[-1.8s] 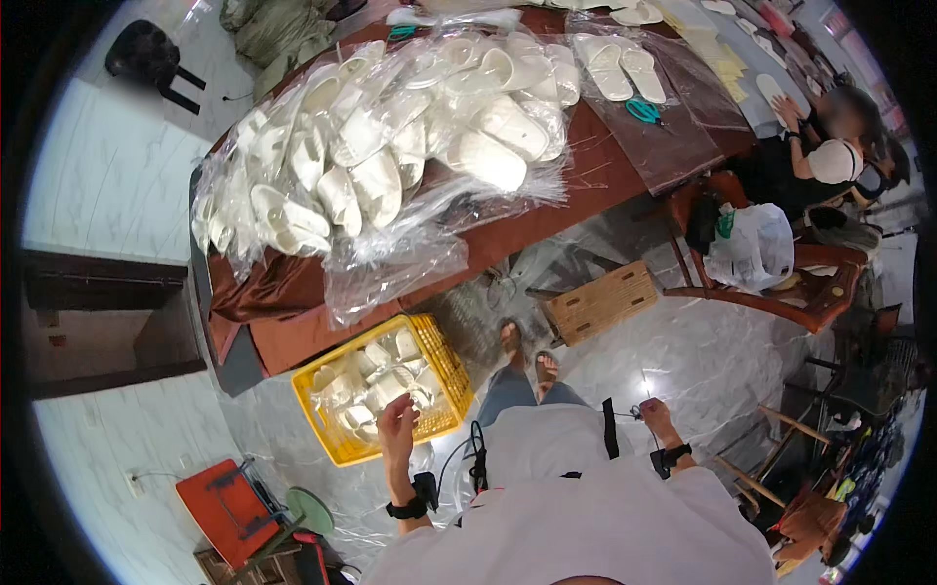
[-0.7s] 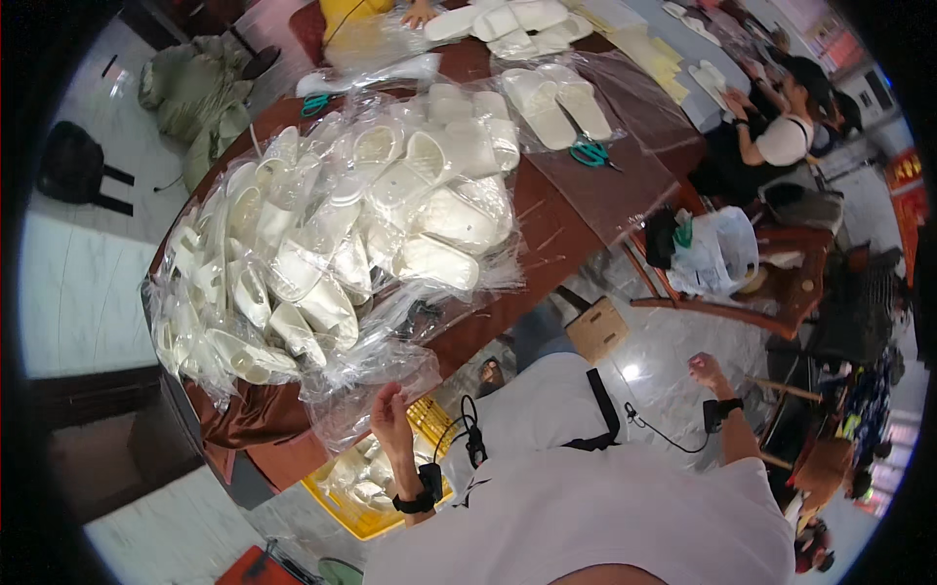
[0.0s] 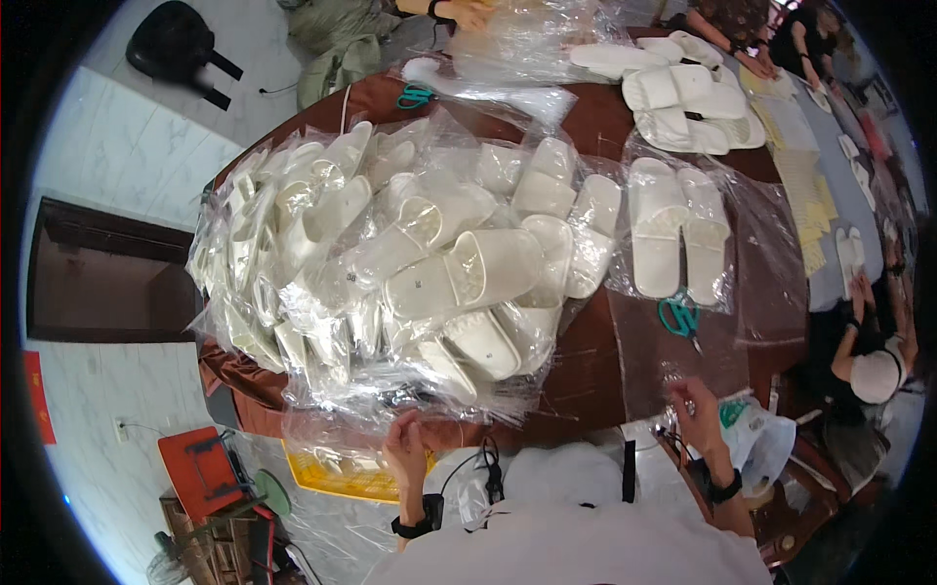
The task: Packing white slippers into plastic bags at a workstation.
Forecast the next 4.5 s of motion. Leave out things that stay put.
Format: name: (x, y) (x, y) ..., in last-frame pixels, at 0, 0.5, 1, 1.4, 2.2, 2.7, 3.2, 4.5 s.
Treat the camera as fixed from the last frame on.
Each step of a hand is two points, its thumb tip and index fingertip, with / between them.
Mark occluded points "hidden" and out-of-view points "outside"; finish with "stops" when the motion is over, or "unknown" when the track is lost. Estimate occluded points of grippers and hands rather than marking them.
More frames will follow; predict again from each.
white slipper: (420, 231) (420, 231) (420, 231) (420, 231) (420, 231) (420, 231) (420, 231) (417, 251)
left hand: (411, 424)/(412, 415) (424, 419)/(423, 408) (446, 469)/(443, 461) (432, 472)/(422, 452) (325, 548)/(285, 519) unknown
right hand: (676, 395)/(675, 388) (620, 401)/(617, 397) (616, 400)/(614, 394) (612, 411)/(610, 407) (587, 427)/(583, 422) (571, 427)/(565, 419) (525, 317)/(517, 302) (542, 274)/(535, 269)

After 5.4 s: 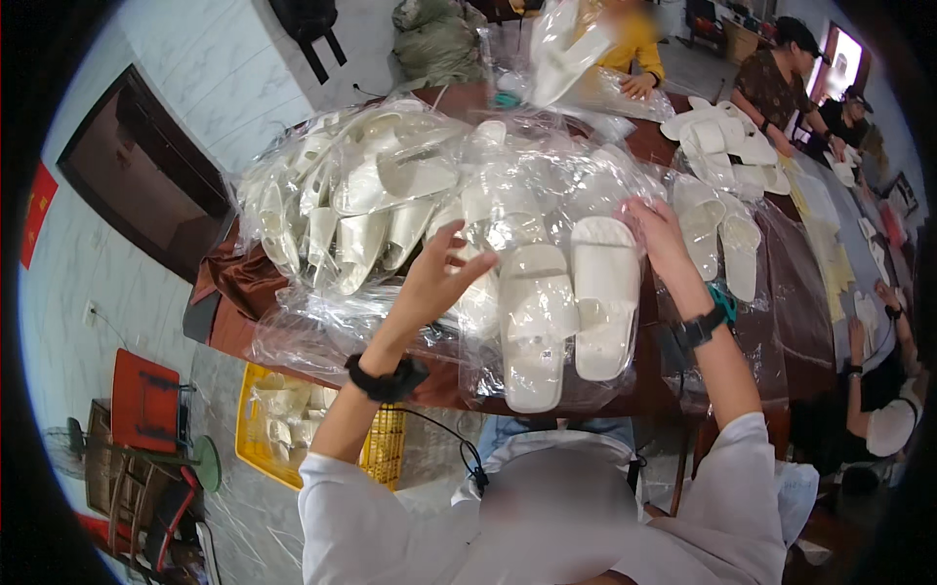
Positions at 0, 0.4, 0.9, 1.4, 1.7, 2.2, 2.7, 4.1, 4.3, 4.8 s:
clear plastic bag: (553, 278) (563, 253) (577, 229) (572, 190) (579, 158) (627, 117) (677, 251) (725, 347) (728, 345) (730, 341)
white slipper: (536, 325) (556, 346) stops
white slipper: (605, 297) (607, 288) (608, 267) (599, 254) (601, 265) stops
left hand: (488, 254)/(465, 230) (517, 206)/(492, 201) (525, 145)/(508, 131) (526, 115)/(515, 97) (533, 76)/(524, 55) (587, 7)/outside (640, 121)/(614, 84) (662, 278)/(660, 276) (665, 273)/(664, 274) (674, 264)/(659, 241)
right hand: (634, 204)/(629, 200) (638, 189)/(631, 185) (649, 190)/(642, 189) (653, 187)/(642, 188) (659, 180)/(650, 180) (664, 180)/(657, 168) (756, 300)/(748, 304) (729, 406)/(734, 397) (690, 412)/(693, 401) (686, 401)/(687, 390)

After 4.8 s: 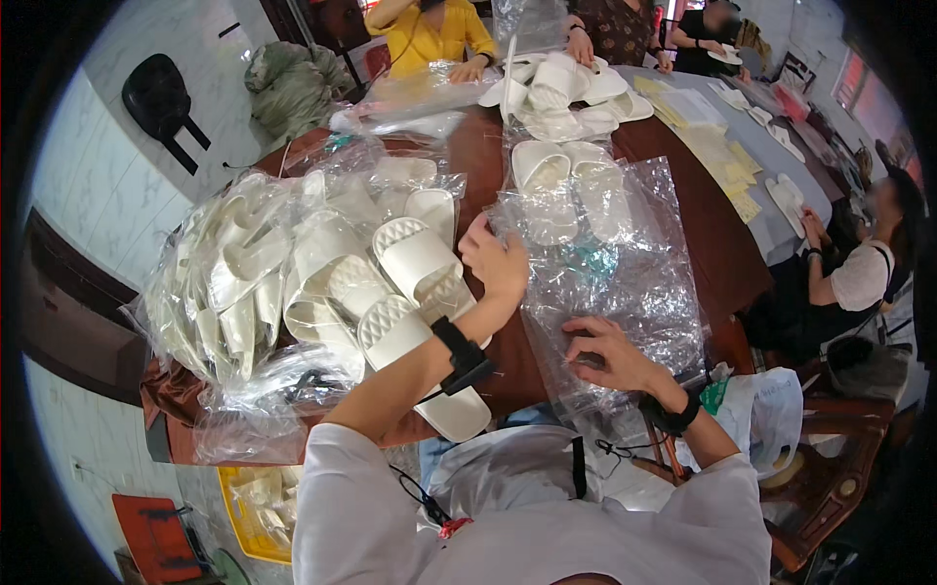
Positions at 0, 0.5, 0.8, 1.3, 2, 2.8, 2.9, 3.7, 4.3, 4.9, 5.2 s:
teal-handled scissors: (591, 259) (591, 259) (591, 259) (591, 259) (621, 255) (593, 295) stops
clear plastic bag: (571, 187) (571, 187) (571, 187) (571, 187) (571, 187) (571, 187) (571, 187) (568, 186) (579, 186) (567, 158) (571, 152)
white slipper: (600, 192) (600, 192) (600, 192) (600, 192) (600, 192) (600, 192) (600, 192) (600, 182) (611, 183) (597, 144) (593, 133)
left hand: (516, 240)/(494, 224) (555, 325)/(548, 282) (559, 326)/(550, 285) (559, 326)/(550, 285) (558, 326)/(549, 283) stops
right hand: (581, 371)/(578, 360) (649, 286)/(645, 280) (680, 227)/(674, 223) (649, 250)/(638, 248) (659, 258)/(663, 252) (640, 290)/(645, 286) (637, 293)/(643, 287) (611, 187)/(604, 184) (620, 180)/(638, 178) (615, 146)/(613, 146) (614, 133)/(625, 130)

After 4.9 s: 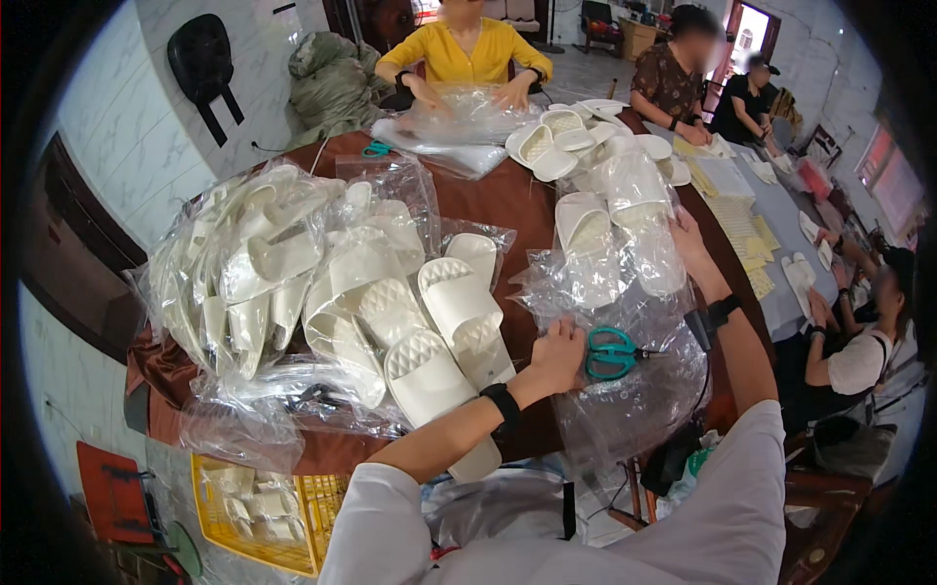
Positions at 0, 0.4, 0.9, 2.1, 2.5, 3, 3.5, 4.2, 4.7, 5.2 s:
clear plastic bag: (618, 222) (623, 216) (647, 156) (501, 216) (494, 254) (487, 238) (472, 180) (208, 279) (363, 373) (600, 402)
white slipper: (589, 249) (596, 247) (647, 199) (454, 254) (458, 240) (457, 210) (441, 183) (413, 217) stops
white slipper: (646, 212) (644, 201) (659, 137) (525, 212) (528, 251) (518, 242) (510, 203) (477, 261) stops
left hand: (578, 384)/(574, 334) (579, 383)/(574, 333) (577, 386)/(573, 335) (466, 370)/(465, 321) (423, 289)/(404, 287) (425, 233)/(419, 241) (419, 91)/(419, 88) unknown
right hand: (661, 217)/(658, 216) (663, 204)/(673, 202) (689, 151)/(699, 143) (547, 196)/(544, 202) (528, 278)/(515, 280) (518, 293)/(505, 300) (523, 324)/(524, 311) (546, 304)/(536, 297) (591, 399)/(568, 361) (716, 377)/(710, 371)

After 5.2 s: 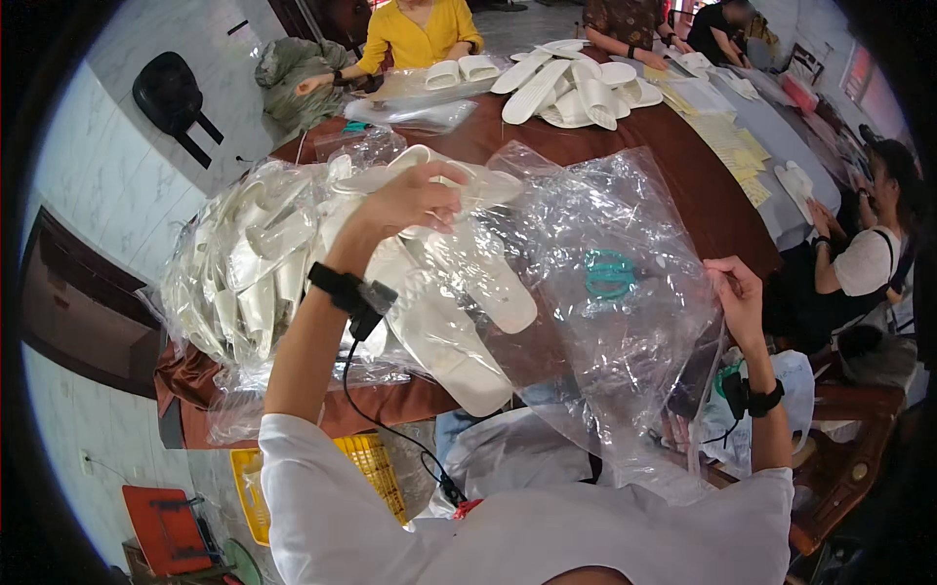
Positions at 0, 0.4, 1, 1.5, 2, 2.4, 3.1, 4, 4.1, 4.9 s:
teal-handled scissors: (612, 275) (612, 275) (612, 275) (612, 275) (621, 267) (738, 206) (616, 250) stops
clear plastic bag: (593, 307) (634, 275) (617, 260) (624, 261) (622, 257) (616, 252) (603, 258) stops
white slipper: (447, 344) (447, 344) (447, 344) (447, 344) (447, 344) (447, 344) (447, 344) (447, 347) (446, 348) (457, 289)
left hand: (461, 192)/(466, 182) (539, 226)/(534, 217) (596, 268)/(583, 225) (596, 287)/(574, 236) (594, 302)/(576, 227) (589, 295)/(569, 232) (601, 283)/(575, 231) (404, 382)/(354, 340) (407, 380)/(359, 339) (396, 347)/(335, 319)
right hand: (712, 272)/(705, 267) (742, 276)/(736, 272) (729, 287)/(725, 290) (739, 273)/(723, 269) (665, 278)/(667, 268) (777, 244)/(774, 252) (664, 273)/(667, 264) (476, 329)/(470, 288) (476, 328)/(464, 289) (484, 262)/(475, 235)

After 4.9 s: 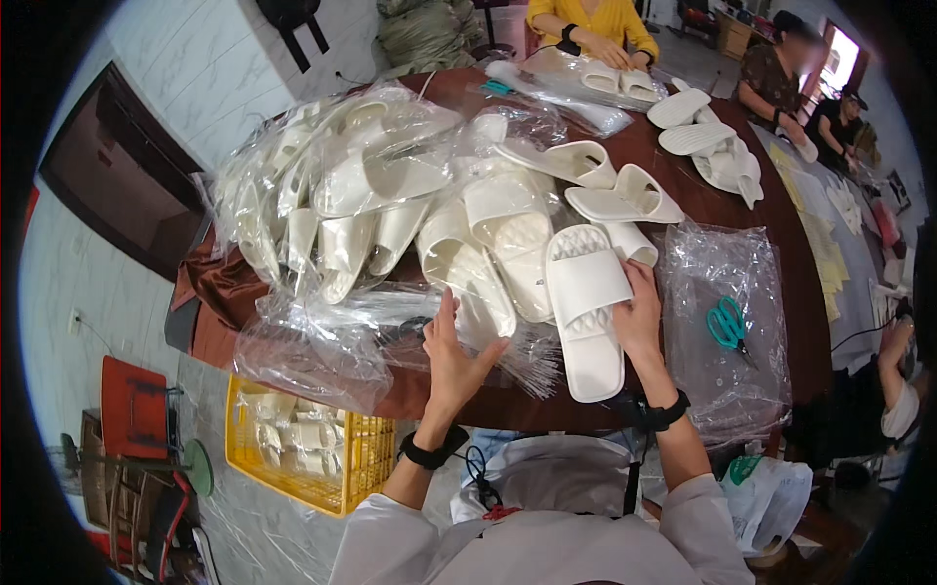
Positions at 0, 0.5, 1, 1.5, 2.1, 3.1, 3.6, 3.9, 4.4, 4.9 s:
white slipper: (587, 310) (590, 323) (562, 386) (562, 404) (548, 387) (554, 369) (554, 371) (556, 373) (557, 373) (569, 370)
white slipper: (631, 246) (631, 246) (631, 246) (631, 246) (630, 362) (635, 370) stops
left hand: (502, 347)/(444, 293) (499, 338)/(458, 289) (527, 371)/(511, 335) (569, 364)/(557, 350) (563, 341)/(558, 335) (568, 307)/(564, 306) (567, 311)/(568, 307) (571, 314)/(574, 309) (570, 312)/(573, 306) (554, 324)/(557, 312)
right hand: (622, 293)/(623, 262) (625, 308)/(630, 280) (597, 382)/(613, 339) (584, 402)/(605, 355) (638, 361)/(645, 326) (654, 356)/(656, 312) (643, 350)/(645, 329) (623, 310)/(625, 294) (619, 379)/(635, 360) (599, 371)/(607, 344)

